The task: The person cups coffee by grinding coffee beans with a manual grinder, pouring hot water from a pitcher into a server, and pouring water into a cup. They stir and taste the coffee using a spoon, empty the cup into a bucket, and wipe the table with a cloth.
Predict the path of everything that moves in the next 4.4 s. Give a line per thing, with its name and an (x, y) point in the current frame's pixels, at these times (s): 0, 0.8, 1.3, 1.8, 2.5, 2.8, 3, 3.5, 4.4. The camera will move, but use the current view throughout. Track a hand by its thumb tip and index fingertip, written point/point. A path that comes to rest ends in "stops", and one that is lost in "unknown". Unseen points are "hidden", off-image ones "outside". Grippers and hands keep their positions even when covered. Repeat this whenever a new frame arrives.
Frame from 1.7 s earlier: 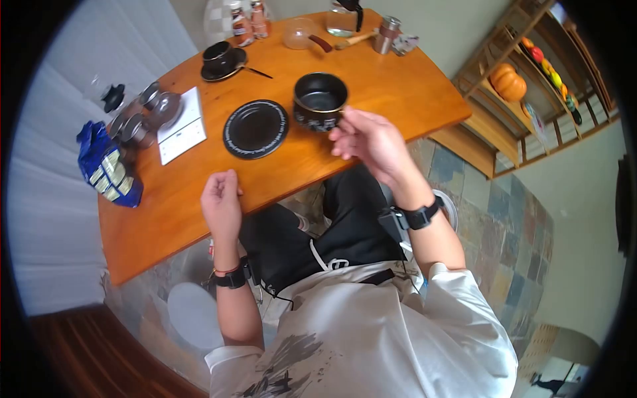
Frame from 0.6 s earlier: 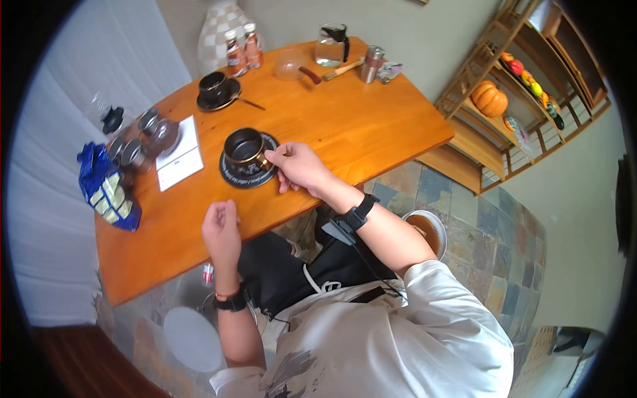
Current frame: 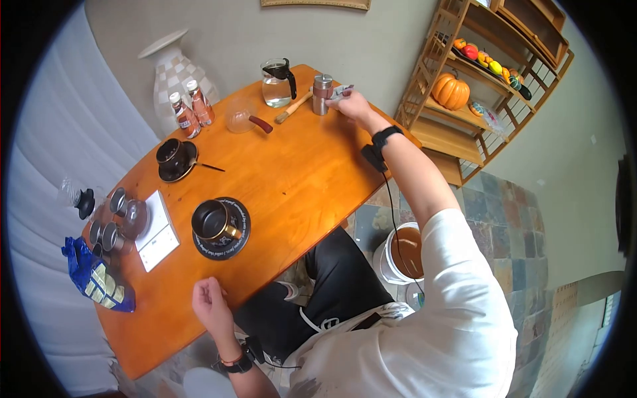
steel coffee grinder with brown grip: (321, 95) (327, 181) (269, 265) (281, 264) (287, 264) (288, 265) (290, 265) (289, 284) (276, 336)
metal crank handle with knob: hidden (337, 106) (337, 106) (328, 110) (319, 251) (313, 254) (314, 252) (312, 268) (301, 360)
left hand: (211, 278)/(217, 285) (257, 279)/(252, 276) (293, 270)/(283, 262) (302, 272)/(286, 256) (303, 272)/(288, 258) (302, 273)/(289, 258) (300, 274)/(288, 257) (303, 294)/(288, 272) (299, 334)/(270, 318)
right hand: (327, 103)/(338, 100) (320, 187)/(319, 173) (302, 192)/(295, 185) (340, 114)/(341, 116) (347, 250)/(347, 254) (340, 250)/(338, 253) (342, 249)/(339, 252) (333, 259)/(332, 263) (343, 393)/(347, 379)

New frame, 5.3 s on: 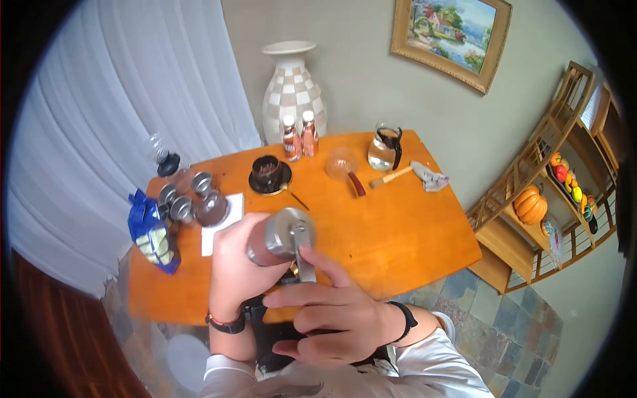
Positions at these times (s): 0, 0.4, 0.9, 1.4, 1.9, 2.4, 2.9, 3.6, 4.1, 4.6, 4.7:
steel coffee grinder with brown grip: (279, 238) (242, 200) (298, 222) (279, 238) (263, 189) (307, 238) (245, 189) (263, 191) (279, 216) (243, 194) (253, 205)
metal crank handle with knob: (305, 259) (270, 170) (292, 156) (336, 216) (269, 178) (344, 202) (273, 179) (276, 171) (296, 164) (282, 172) (286, 170)
left hand: (291, 254)/(278, 225) (261, 214)/(248, 187) (285, 235)/(284, 216) (282, 225)/(278, 204) (263, 200)/(255, 179) (288, 242)/(288, 220) (250, 202)/(245, 180) (261, 209)/(257, 187) (273, 221)/(268, 196) (251, 203)/(243, 185) (258, 208)/(250, 189)
right hand: (285, 341)/(328, 344) (301, 182)/(317, 186) (297, 188)/(297, 153) (370, 155)/(345, 146) (290, 242)/(263, 196) (377, 149)/(352, 134) (284, 232)/(288, 225) (289, 224)/(267, 165) (314, 190)/(323, 125) (312, 193)/(309, 138) (322, 158)/(319, 129)

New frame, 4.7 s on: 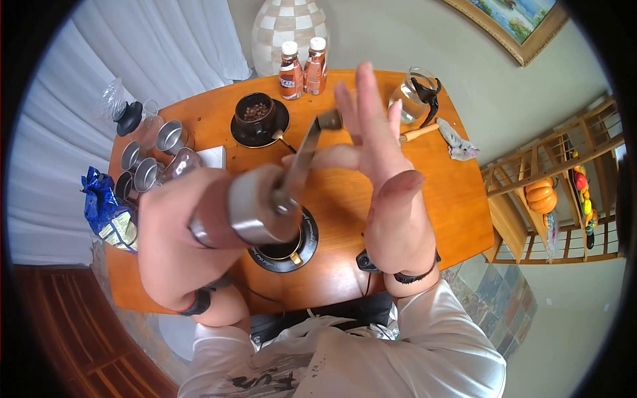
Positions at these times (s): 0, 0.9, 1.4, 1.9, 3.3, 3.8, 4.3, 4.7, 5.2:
steel coffee grinder with brown grip: (239, 210) (289, 238) (217, 191) (286, 185) (311, 202) (292, 203) (258, 175) (311, 218) (269, 176)
metal crank handle with knob: (304, 159) (332, 168) (295, 186) (361, 188) (354, 184) (337, 151) (335, 229) (364, 163) (353, 208)
left hand: (247, 213)/(230, 182) (271, 247)/(270, 209) (227, 213)/(217, 176) (270, 206)/(269, 183) (284, 229)/(287, 206) (278, 227)/(276, 194) (251, 206)/(244, 174) (292, 230)/(294, 197) (262, 203)/(258, 165)
right hand: (431, 195)/(364, 75) (451, 196)/(388, 62) (422, 253)/(345, 115) (483, 209)/(372, 78) (489, 205)/(377, 76) (431, 141)/(369, 82) (457, 245)/(341, 115) (424, 119)/(379, 79) (377, 323)/(372, 300)

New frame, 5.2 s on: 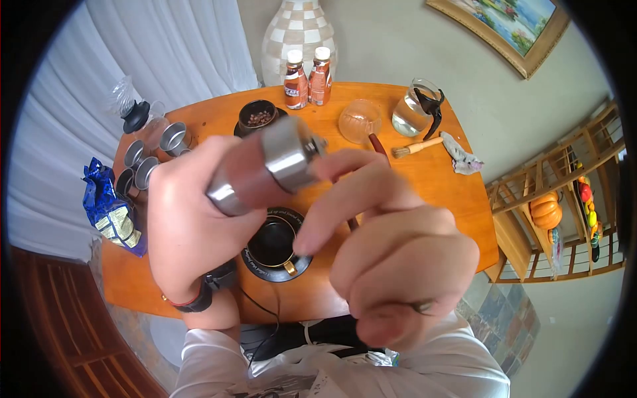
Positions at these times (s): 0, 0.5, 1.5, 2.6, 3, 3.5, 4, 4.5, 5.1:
steel coffee grinder with brown grip: (261, 169) (308, 267) (290, 187) (249, 249) (280, 177) (321, 261) (187, 142) (319, 222) (301, 256)
metal crank handle with knob: (336, 184) (383, 217) (351, 202) (332, 204) (335, 218) (388, 212) (274, 160) (385, 202) (380, 205)
left hand: (252, 198)/(250, 157) (277, 265)/(298, 222) (262, 207)/(260, 180) (266, 249)/(240, 190) (254, 196)/(256, 165) (291, 247)/(293, 211) (213, 159)/(187, 119) (283, 230)/(295, 201) (280, 247)/(286, 200)
right hand: (360, 321)/(359, 299) (421, 101)/(381, 141) (395, 158)/(378, 143) (364, 125)/(380, 108) (361, 177)/(353, 159) (407, 114)/(406, 106) (340, 183)/(343, 164) (433, 145)/(404, 129) (397, 113)/(404, 104)

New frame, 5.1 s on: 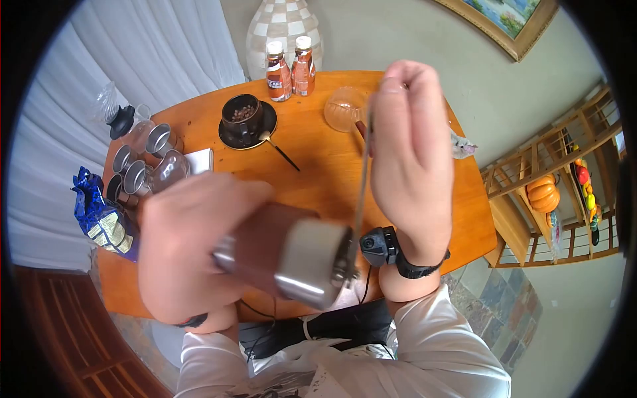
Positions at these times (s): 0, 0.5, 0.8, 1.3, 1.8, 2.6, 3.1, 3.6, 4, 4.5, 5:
steel coffee grinder with brown grip: (281, 253) (204, 141) (137, 218) (269, 203) (171, 146) (211, 136) (327, 230) (303, 242) (211, 216) (198, 219) (96, 267)
metal crank handle with knob: (362, 194) (279, 179) (256, 200) (261, 169) (266, 143) (301, 161) (381, 281) (444, 205) (446, 155) (442, 148) (455, 164)
left hand: (260, 244)/(260, 194) (204, 165)/(188, 121) (181, 196)/(139, 151) (249, 211)/(249, 180) (200, 164)/(169, 119) (212, 167)/(200, 123) (307, 238)/(320, 196) (295, 255)/(300, 215) (217, 239)/(198, 189) (213, 248)/(184, 190) (192, 253)/(126, 165)
right hand: (376, 94)/(383, 84) (317, 222)/(319, 189) (334, 147)/(338, 126) (317, 197)/(311, 179) (325, 160)/(334, 139) (334, 223)/(344, 181) (384, 317)/(377, 316) (447, 205)/(442, 211) (447, 151)/(446, 146) (441, 147)/(449, 140) (336, 173)/(331, 144)

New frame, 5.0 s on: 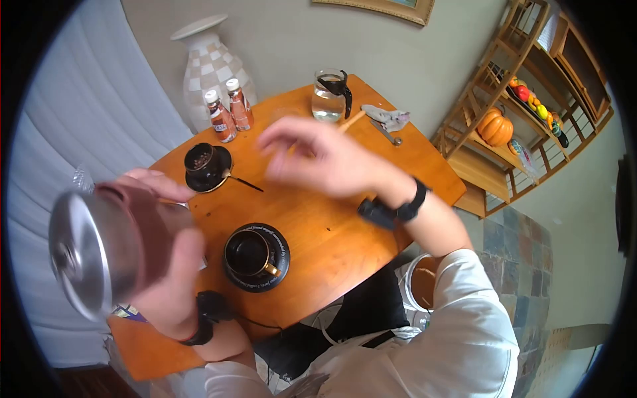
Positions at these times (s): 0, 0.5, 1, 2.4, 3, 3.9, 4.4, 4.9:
steel coffee grinder with brown grip: (119, 249) (198, 298) (202, 302) (175, 200) (167, 208) (130, 201) (140, 200) (144, 197)
steel grounds cup of the grinder: hidden hidden hidden (224, 189) (217, 191) (283, 98) (292, 110) (287, 106)
left hand: (187, 230)/(140, 171) (253, 340)/(178, 246) (269, 309)/(199, 260) (190, 168)/(152, 152) (182, 168)/(136, 162) (121, 178)/(110, 161) (133, 181)/(126, 159) (137, 177)/(130, 155)
right hand: (279, 167)/(269, 149) (270, 330)/(199, 305) (235, 307)/(195, 277) (200, 206)/(199, 173) (213, 217)/(201, 181) (283, 112)/(291, 80) (291, 121)/(293, 97) (282, 115)/(290, 90)

